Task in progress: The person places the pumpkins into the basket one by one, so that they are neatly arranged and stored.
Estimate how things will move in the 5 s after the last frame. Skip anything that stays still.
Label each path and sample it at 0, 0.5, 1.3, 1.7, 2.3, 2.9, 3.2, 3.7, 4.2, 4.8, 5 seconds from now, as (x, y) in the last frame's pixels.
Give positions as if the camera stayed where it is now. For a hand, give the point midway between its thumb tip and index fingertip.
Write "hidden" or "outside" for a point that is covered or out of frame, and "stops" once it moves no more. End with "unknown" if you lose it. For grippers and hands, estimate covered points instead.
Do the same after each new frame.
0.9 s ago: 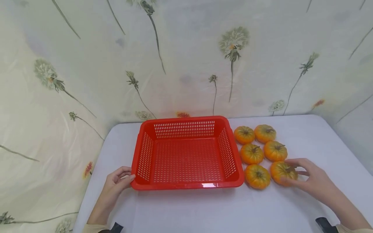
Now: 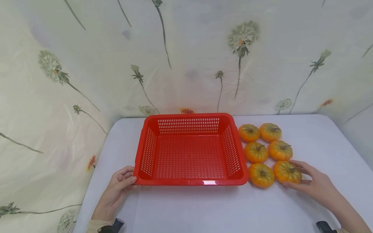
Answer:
small orange pumpkin: (287, 173) (286, 173) (290, 167) (281, 156) (255, 146) (232, 139) (221, 136) (207, 132) (192, 128) (178, 132) (175, 134)
right hand: (289, 169) (289, 169) (294, 164) (286, 156) (261, 144) (238, 139) (226, 135) (213, 131) (199, 127) (184, 131) (181, 133)

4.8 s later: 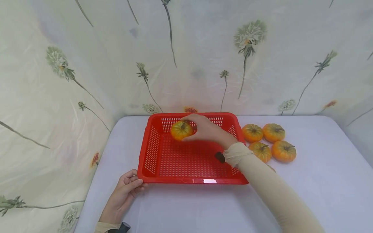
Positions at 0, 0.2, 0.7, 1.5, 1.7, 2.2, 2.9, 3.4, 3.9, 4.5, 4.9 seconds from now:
small orange pumpkin: (182, 131) (179, 133) (174, 135) (173, 139) stops
right hand: (188, 130) (185, 132) (181, 134) (180, 138) (180, 138) (180, 138) (182, 130) (186, 123) (208, 121) (239, 129) (258, 144)

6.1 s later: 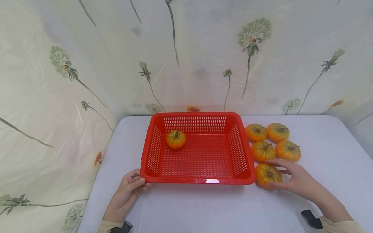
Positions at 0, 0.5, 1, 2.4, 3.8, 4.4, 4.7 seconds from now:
small orange pumpkin: (269, 176) (269, 176) (269, 175) (275, 151) (225, 147) (207, 146) (198, 149)
right hand: (269, 170) (269, 171) (270, 171) (277, 148) (229, 145) (212, 145) (202, 148)

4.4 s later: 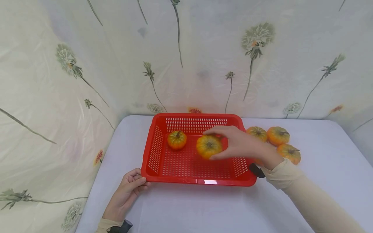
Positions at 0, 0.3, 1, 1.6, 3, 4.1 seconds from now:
small orange pumpkin: (209, 147) (200, 149) (185, 154) (178, 159) (175, 160) (175, 160)
right hand: (213, 146) (204, 149) (189, 153) (183, 158) (180, 159) (186, 143)

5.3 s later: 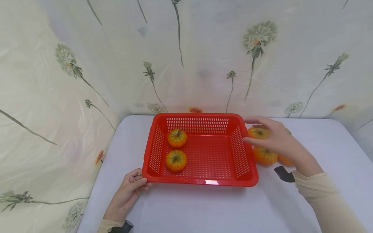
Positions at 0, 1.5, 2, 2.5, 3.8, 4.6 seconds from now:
small orange pumpkin: (288, 157) (290, 155) (290, 155) (292, 152) (263, 137) (236, 132)
right hand: (248, 130) (293, 149) (294, 150) (296, 146) (268, 134) (240, 131)

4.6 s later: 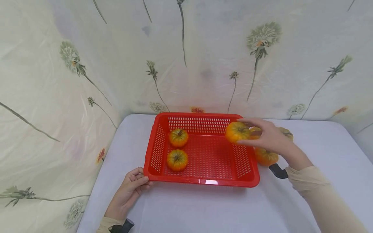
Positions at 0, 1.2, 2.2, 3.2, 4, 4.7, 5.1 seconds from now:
small orange pumpkin: (238, 133) (210, 130) (198, 136) (197, 138) stops
right hand: (242, 132) (213, 130) (203, 135) (201, 137) (201, 137) (208, 125) (218, 118)

